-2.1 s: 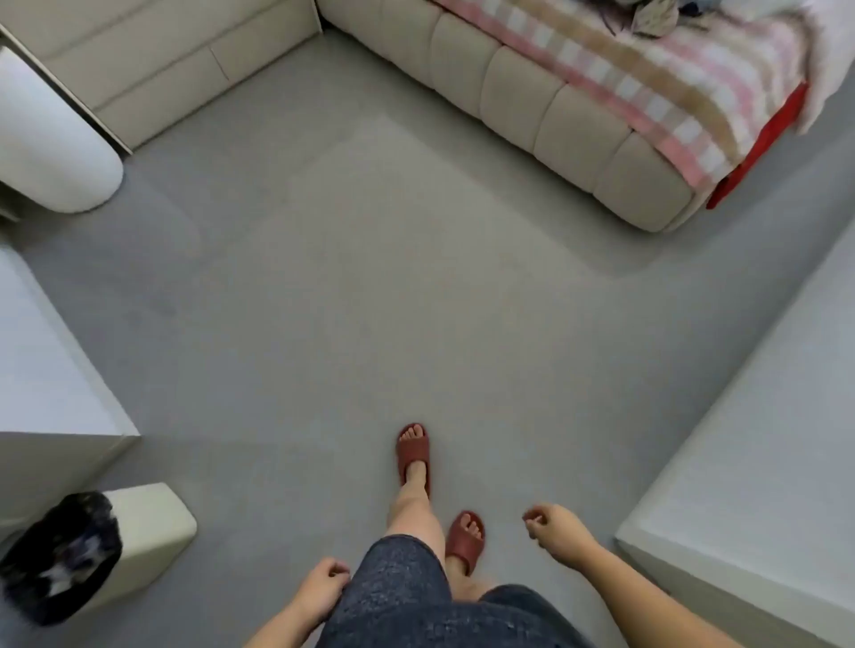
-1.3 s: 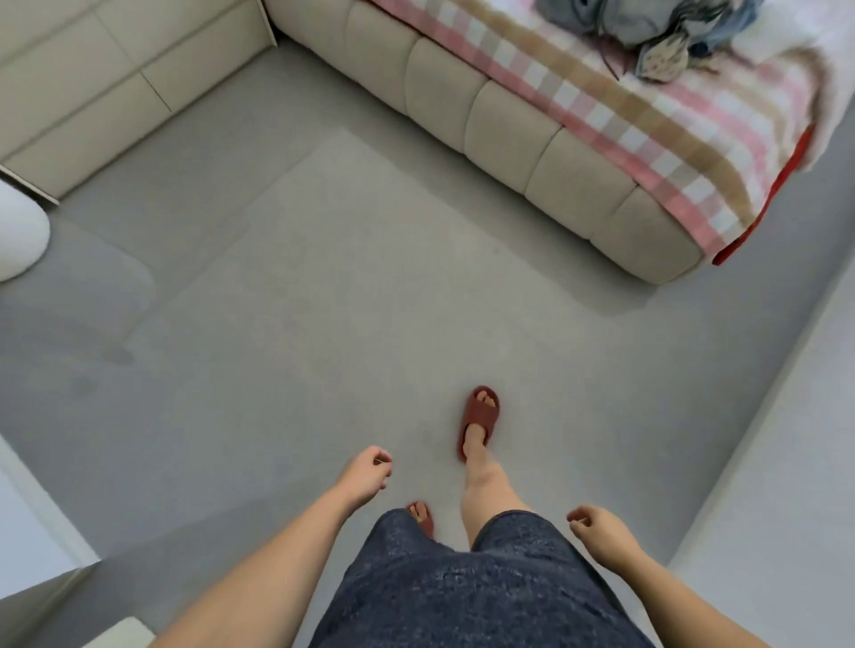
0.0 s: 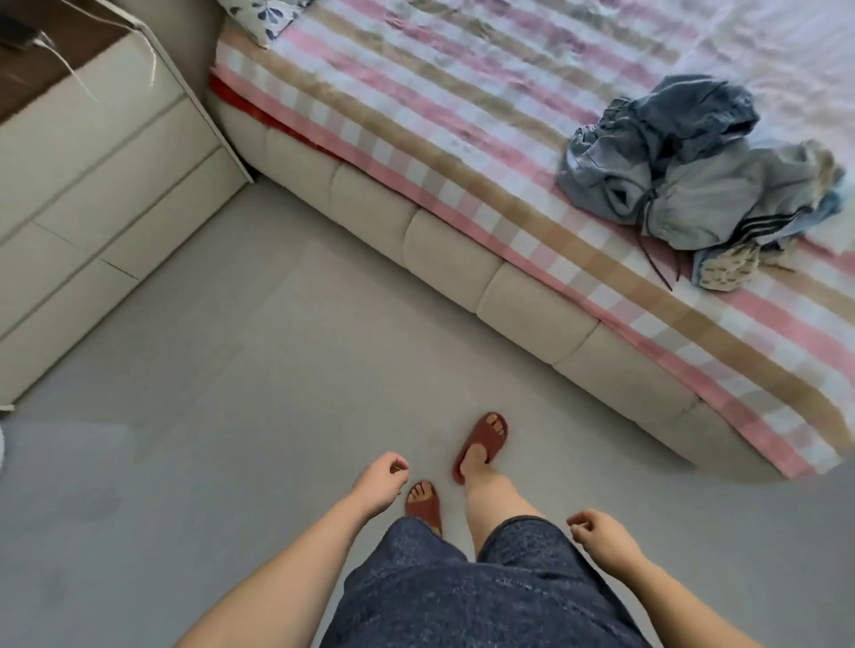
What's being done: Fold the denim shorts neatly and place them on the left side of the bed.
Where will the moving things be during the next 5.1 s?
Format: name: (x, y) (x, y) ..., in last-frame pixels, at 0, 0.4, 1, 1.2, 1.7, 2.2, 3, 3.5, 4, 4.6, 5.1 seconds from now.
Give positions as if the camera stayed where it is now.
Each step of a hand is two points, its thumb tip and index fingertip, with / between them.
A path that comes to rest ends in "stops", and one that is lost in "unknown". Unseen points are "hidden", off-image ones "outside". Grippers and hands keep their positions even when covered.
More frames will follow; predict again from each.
blue denim shorts: (692, 114) (692, 114) (692, 114) (692, 114) (692, 114) (684, 105) (680, 87) outside outside outside outside
left hand: (401, 474)/(406, 472) (428, 357)/(433, 353) (446, 192)/(451, 193) (497, 132)/(499, 138) (628, 90)/(631, 97) (697, 120)/(723, 94) (686, 37)/(692, 32) outside outside outside outside
right hand: (573, 527)/(568, 525) (600, 391)/(592, 398) (545, 201)/(539, 207) (557, 164)/(553, 167) (670, 109)/(676, 107) (722, 115)/(732, 120) (686, 115)/(713, 103) outside outside outside outside

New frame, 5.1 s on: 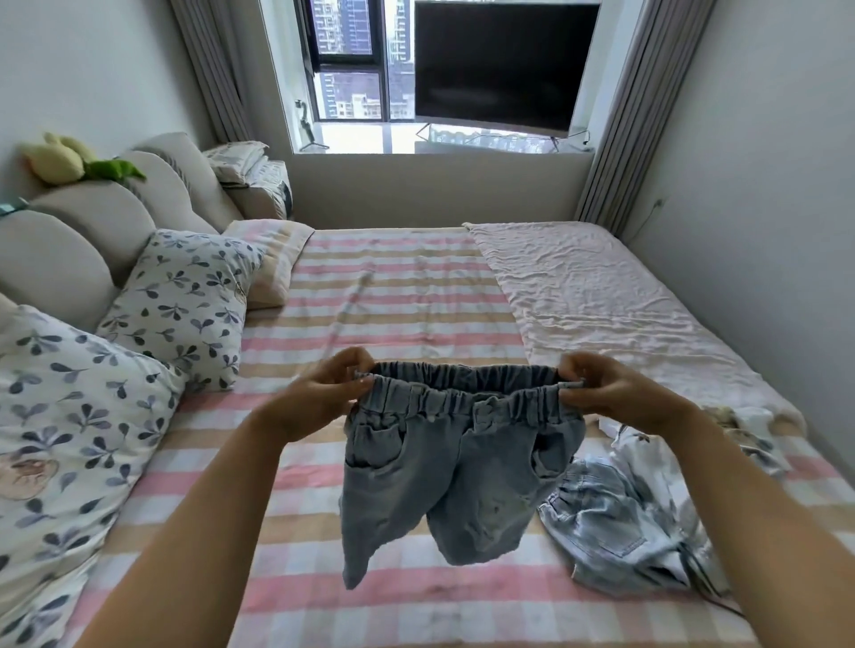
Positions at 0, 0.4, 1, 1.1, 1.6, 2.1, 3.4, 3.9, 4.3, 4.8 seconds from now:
blue denim shorts: (457, 461) (475, 507) (475, 455) (472, 451) (460, 482) (417, 484) (418, 455) (424, 499) (426, 503) (434, 536)
left hand: (373, 383)/(365, 379) (395, 401)/(412, 396) (408, 407)/(402, 396) (403, 393)/(404, 374) (451, 407)/(452, 406) (387, 404)/(378, 382) (417, 479)/(416, 464) (409, 556)/(396, 549) (410, 560)/(396, 557) (417, 603)/(407, 595)
right hand: (552, 400)/(579, 383) (537, 402)/(537, 393) (546, 400)/(547, 388) (537, 387)/(535, 371) (461, 409)/(459, 399) (425, 428)/(419, 399) (445, 476)/(437, 457) (464, 590)/(453, 555) (457, 570)/(460, 574) (459, 591)/(465, 584)

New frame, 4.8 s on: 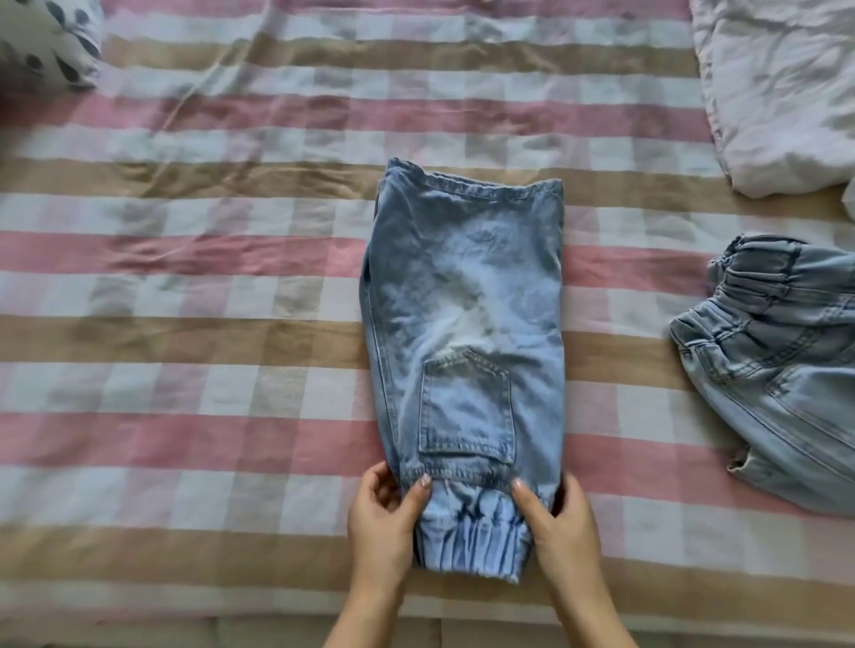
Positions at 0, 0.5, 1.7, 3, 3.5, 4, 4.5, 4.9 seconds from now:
blue denim shorts: (465, 363) (468, 387) (468, 387) (467, 367) (463, 340) (469, 345) (381, 279) (211, 204)
left hand: (427, 484)/(410, 466) (378, 412)/(361, 400) (407, 288)/(419, 273) (416, 437)/(427, 409) (441, 264)/(432, 250) (413, 313)/(357, 286) (292, 255)/(277, 251) (131, 175)/(119, 181)
right hand: (509, 479)/(522, 466) (552, 414)/(569, 396) (543, 296)/(546, 270) (548, 448)/(548, 411) (506, 289)/(530, 258) (522, 324)/(573, 298) (408, 243)/(424, 229) (229, 161)/(254, 156)

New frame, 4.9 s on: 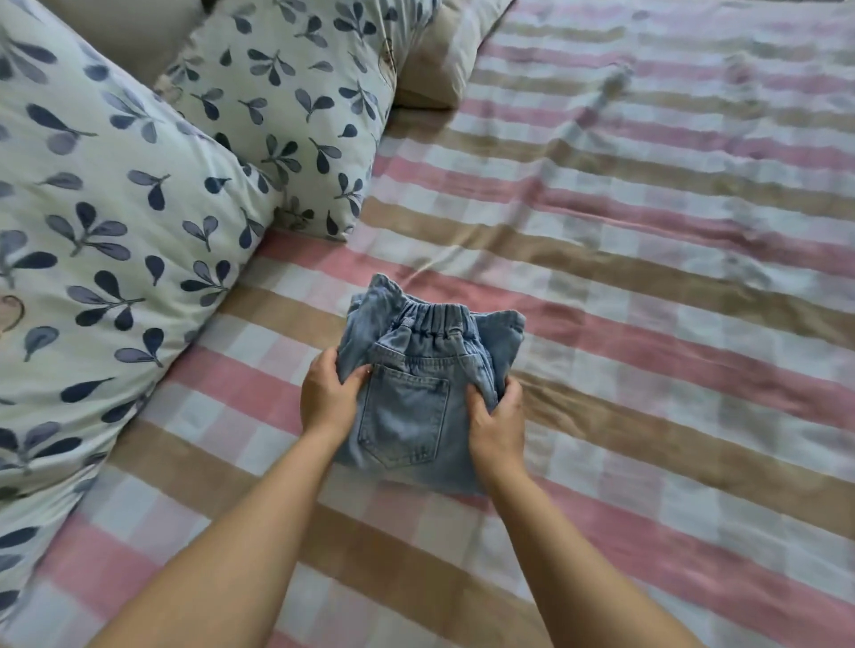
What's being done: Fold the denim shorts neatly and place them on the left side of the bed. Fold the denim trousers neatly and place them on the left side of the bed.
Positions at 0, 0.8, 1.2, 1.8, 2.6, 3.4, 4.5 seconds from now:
blue denim shorts: (421, 394) (399, 371) stops
left hand: (368, 363)/(354, 362) (623, 549)/(626, 526) outside outside outside outside unknown
right hand: (470, 382)/(489, 372) (675, 571)/(659, 553) outside outside outside outside unknown

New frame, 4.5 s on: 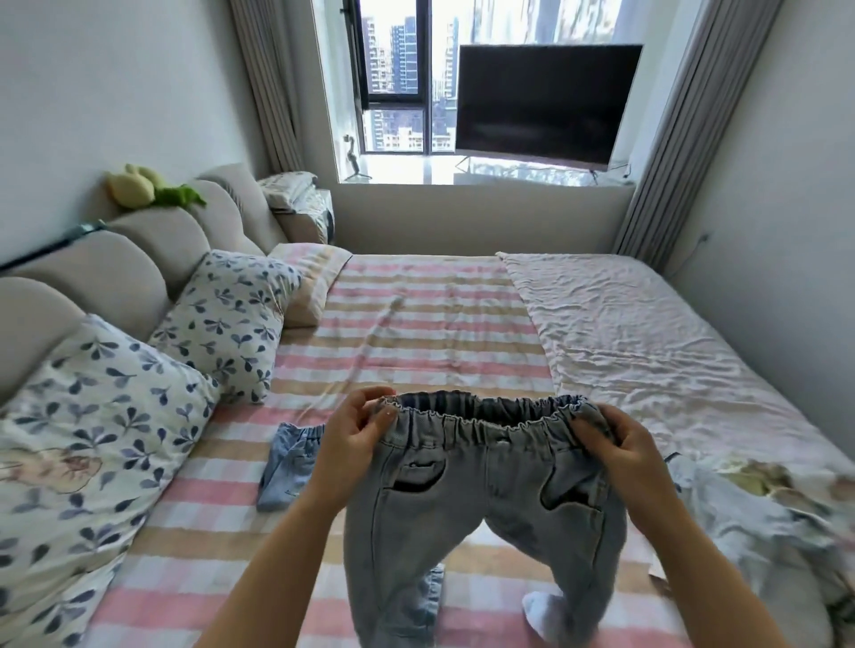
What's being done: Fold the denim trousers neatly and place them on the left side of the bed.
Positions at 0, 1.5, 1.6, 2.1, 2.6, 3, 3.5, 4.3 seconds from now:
light denim trousers: (484, 508) (469, 473) (473, 475) (479, 496) (472, 416) (466, 319) (453, 441) (455, 517)
left hand: (393, 407)/(397, 393) (441, 364)/(473, 362) (453, 373)/(486, 368) (444, 381)/(448, 358) (464, 280)/(455, 274) (460, 230)/(446, 226) (445, 399)/(434, 402) outside
right hand: (569, 422)/(564, 417) (456, 397)/(498, 361) (477, 387)/(504, 360) (518, 392)/(511, 358) (501, 284)/(503, 279) (498, 231)/(494, 224) (470, 402)/(474, 416) outside/(483, 647)

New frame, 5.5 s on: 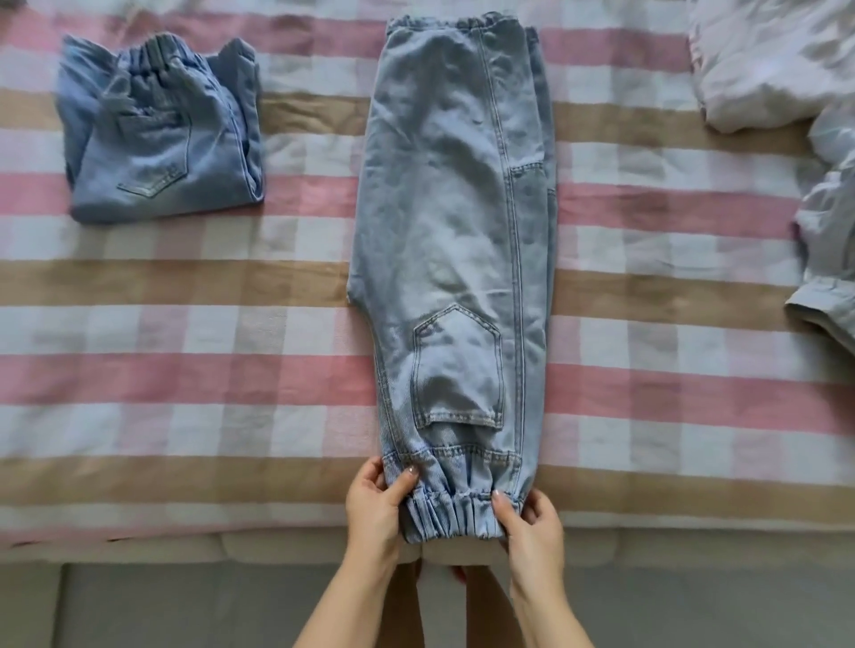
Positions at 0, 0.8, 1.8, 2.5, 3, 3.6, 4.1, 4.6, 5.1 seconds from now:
light denim trousers: (454, 281) (451, 320) (453, 289) (457, 310) (457, 310) (457, 264) (461, 298) (462, 254) (463, 253)
left hand: (416, 475)/(407, 455) (371, 262)/(369, 262) (400, 24)/(398, 29) (468, 166)/(469, 150) (416, 317)/(428, 308) (390, 479)/(421, 458) (417, 499)/(423, 480) (407, 273)/(403, 294) (471, 297)/(473, 252)
right hand: (489, 494)/(505, 479) (547, 271)/(549, 288) (533, 48)/(537, 66) (481, 149)/(484, 126) (522, 313)/(512, 296) (507, 500)/(492, 471) (518, 508)/(512, 484) (518, 270)/(523, 294) (468, 292)/(482, 251)

